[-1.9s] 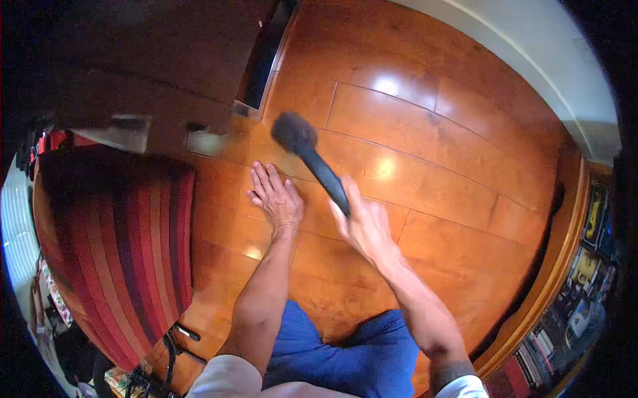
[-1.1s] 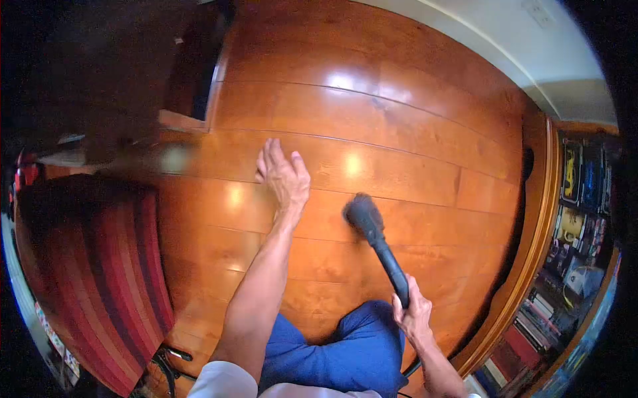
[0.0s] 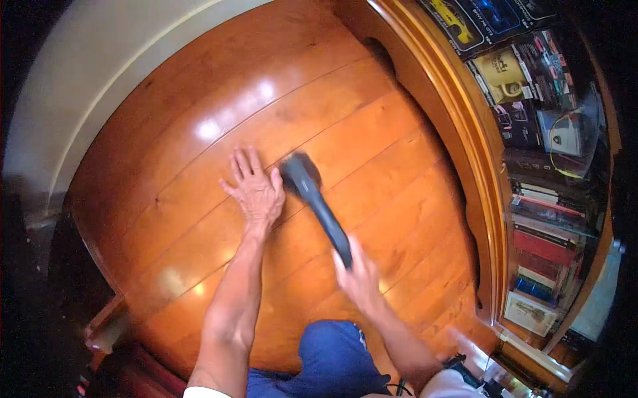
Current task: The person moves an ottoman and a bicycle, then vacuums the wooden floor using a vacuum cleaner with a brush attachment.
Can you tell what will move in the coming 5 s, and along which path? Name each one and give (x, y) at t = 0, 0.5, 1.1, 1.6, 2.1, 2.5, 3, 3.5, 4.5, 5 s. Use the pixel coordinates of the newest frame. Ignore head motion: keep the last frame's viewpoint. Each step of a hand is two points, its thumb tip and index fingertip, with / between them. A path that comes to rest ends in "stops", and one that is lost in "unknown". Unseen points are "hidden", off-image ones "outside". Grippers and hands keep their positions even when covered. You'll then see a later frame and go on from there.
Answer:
black vacuum hose with curved handle: (337, 239) (395, 100) (436, 220) (443, 249) (448, 285) (441, 308) (451, 316) (455, 335) (431, 354) (465, 307)
black vacuum brush attachment: (300, 173) (380, 55) (448, 171) (458, 205) (468, 250) (462, 271) (473, 288) (474, 316) (464, 331) (448, 339)
left hand: (272, 174)/(247, 151) (283, 173)/(261, 146) (287, 171)/(264, 147) (284, 171)/(263, 147) (420, 242)/(423, 218) (417, 242)/(425, 219) (413, 239)/(423, 218) unknown
right hand: (334, 253)/(347, 233) (384, 105)/(399, 100) (427, 220)/(441, 221) (435, 249)/(446, 250) (441, 287)/(449, 289) (435, 308)/(444, 311) (448, 314)/(453, 317) (453, 334)/(454, 338) (466, 330)/(462, 329) (444, 335)/(455, 344)

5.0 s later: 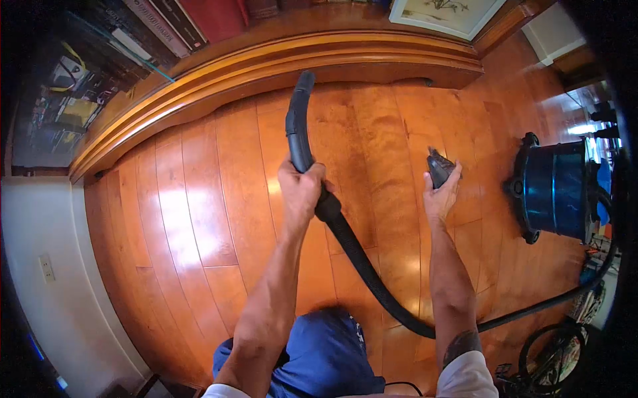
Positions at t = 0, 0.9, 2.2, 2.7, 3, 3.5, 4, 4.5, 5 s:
black vacuum hose with curved handle: (300, 151) (414, 108) (244, 179) (191, 189) (162, 190) (130, 195) (121, 203) (115, 210) (111, 210)
black vacuum brush attachment: (440, 169) (441, 173) (345, 147) (221, 131) (188, 139) (160, 144) (162, 153) (159, 161) (163, 159)
left hand: (319, 163)/(315, 163) (423, 119)/(422, 123) (249, 181)/(250, 176) (189, 190)/(192, 184) (160, 192)/(161, 186) (125, 194)/(128, 190) (118, 200)/(121, 198) (113, 206)/(116, 204) (110, 204)/(113, 204)
right hand: (427, 173)/(460, 160) (430, 181)/(460, 164) (340, 158)/(352, 133) (220, 151)/(225, 122) (197, 159)/(194, 131) (173, 166)/(167, 141) (167, 168)/(160, 143) (161, 169)/(153, 146) (164, 168)/(159, 142)

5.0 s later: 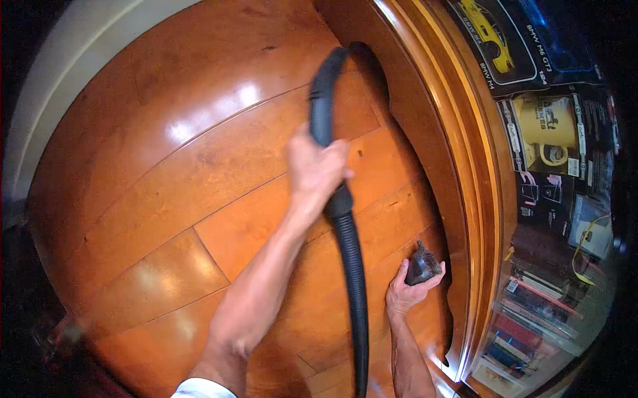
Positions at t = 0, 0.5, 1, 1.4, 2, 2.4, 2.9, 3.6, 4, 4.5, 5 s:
black vacuum hose with curved handle: (321, 127) (298, 74) (277, 69) (277, 314) (309, 386) (357, 342) (348, 360) (407, 363) (377, 383) (429, 389) (253, 380)
black vacuum brush attachment: (422, 266) (417, 260) (408, 243) (419, 260) (405, 351) (419, 315) (408, 331) (436, 359) (406, 367) (438, 392) (323, 335)
left hand: (343, 136)/(333, 131) (308, 93)/(306, 99) (297, 83)/(292, 99) (282, 331)/(280, 316) (292, 390)/(297, 381) (350, 352)/(348, 343) (338, 370)/(339, 364) (398, 368)/(406, 361) (368, 390)/(377, 384) (424, 390)/(427, 385) (247, 390)/(246, 386)
right hand: (407, 261)/(444, 262) (401, 258)/(441, 254) (392, 241)/(434, 240) (399, 261)/(427, 255) (400, 349)/(386, 342) (354, 344)/(388, 337) unknown

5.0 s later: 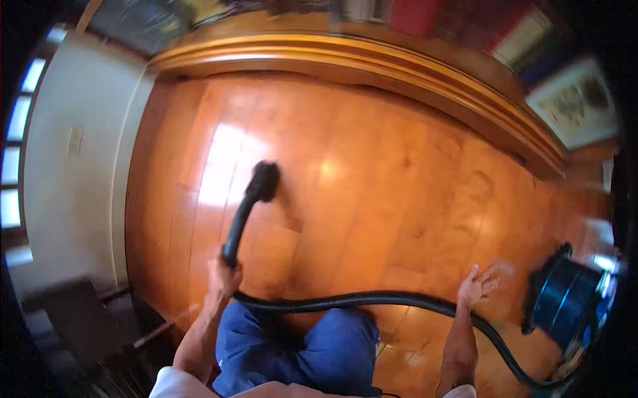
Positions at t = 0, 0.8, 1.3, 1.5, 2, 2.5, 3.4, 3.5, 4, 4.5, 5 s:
black vacuum hose with curved handle: (232, 244) (278, 199) (155, 136) (164, 146) (162, 167) (218, 230) (228, 290) (246, 319) (145, 233) (230, 317) (173, 293)
black vacuum brush attachment: (263, 181) (248, 141) (135, 128) (142, 136) (141, 163) (190, 203) (200, 250) (220, 270) (128, 230) (201, 279) (149, 282)
left hand: (234, 258)/(230, 252) (198, 209)/(182, 207) (201, 211)/(181, 209) (201, 210)/(181, 208) (202, 211)/(182, 209) (198, 212)/(179, 210) (193, 266)/(175, 268) (194, 266)/(176, 267) (195, 266)/(177, 268) (191, 269)/(178, 268) (208, 325)/(192, 329)
right hand: (475, 263)/(497, 263) (276, 227)/(283, 191) (159, 139)/(149, 125) (169, 152)/(158, 134) (161, 175)/(161, 158) (220, 244)/(217, 218) (233, 305)/(226, 282) (250, 331)/(242, 309) (145, 240)/(142, 226) (235, 330)/(228, 310) (174, 299)/(168, 284)

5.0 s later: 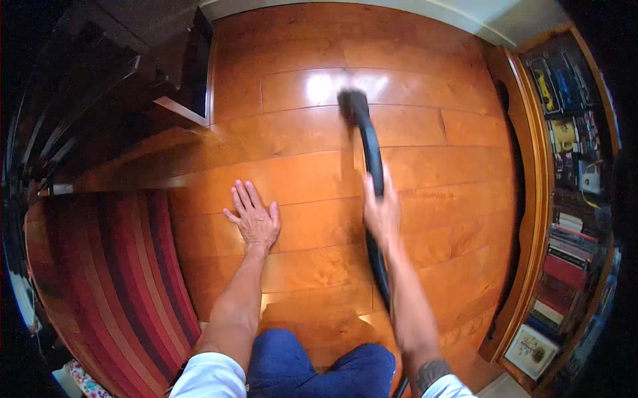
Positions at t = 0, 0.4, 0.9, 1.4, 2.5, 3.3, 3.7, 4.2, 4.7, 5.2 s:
black vacuum hose with curved handle: (375, 171) (346, 202) (327, 185) (268, 112) (282, 322) (262, 291) (304, 351) (249, 264) (309, 325) (296, 349)
black vacuum brush attachment: (353, 105) (324, 128) (308, 110) (244, 73) (246, 253) (205, 246) (258, 297) (209, 218) (283, 267) (277, 295)
left hand: (271, 204)/(246, 183) (272, 206)/(245, 183) (274, 205)/(247, 183) (273, 205)/(246, 184) (230, 274)/(205, 262) (223, 272)/(203, 262) (220, 302)/(197, 293) (223, 304)/(200, 294) (244, 315)/(220, 306) (243, 314)/(220, 306)
right hand: (367, 177)/(382, 156) (337, 217)/(357, 193) (318, 197)/(337, 175) (260, 117)/(269, 105) (281, 337)/(286, 316) (264, 302)/(259, 281) (306, 364)/(306, 345) (244, 276)/(253, 257) (303, 334)/(317, 320) (289, 353)/(300, 342)

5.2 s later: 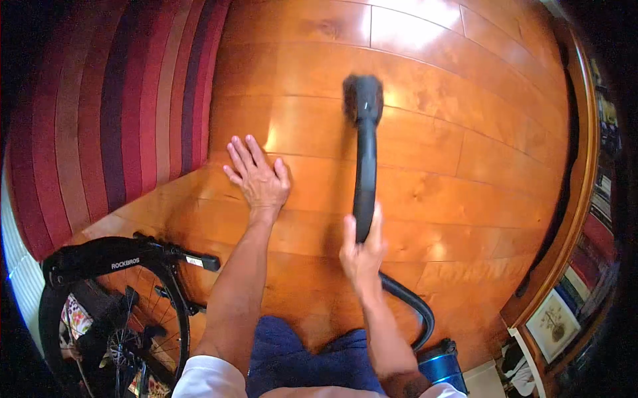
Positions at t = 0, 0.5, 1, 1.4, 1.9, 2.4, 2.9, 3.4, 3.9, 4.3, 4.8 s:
black vacuum hose with curved handle: (364, 209) (321, 291) (293, 294) (254, 154) (219, 181) (244, 297) (259, 323) (379, 289) (495, 281) (511, 281) (537, 270)
black vacuum brush attachment: (363, 99) (327, 211) (289, 222) (254, 103) (211, 124) (264, 230) (300, 274) (439, 256) (518, 270) (528, 272) (547, 272)
left hand: (276, 159)/(248, 136) (296, 248)/(299, 236) (304, 304)/(296, 288) (265, 169)/(239, 147) (234, 192)/(207, 174) (251, 306)/(237, 287) (263, 331)/(256, 311) (375, 298)/(388, 279) (488, 289)/(502, 273) (506, 288)/(516, 273) (534, 275)/(538, 266)
right hand: (349, 217)/(374, 195) (308, 298)/(327, 283) (317, 288)/(328, 261) (361, 193)/(392, 173) (363, 192)/(393, 173) (370, 192)/(394, 173) (457, 255)/(478, 253) (470, 268)/(487, 262) (490, 278)/(501, 277) stops

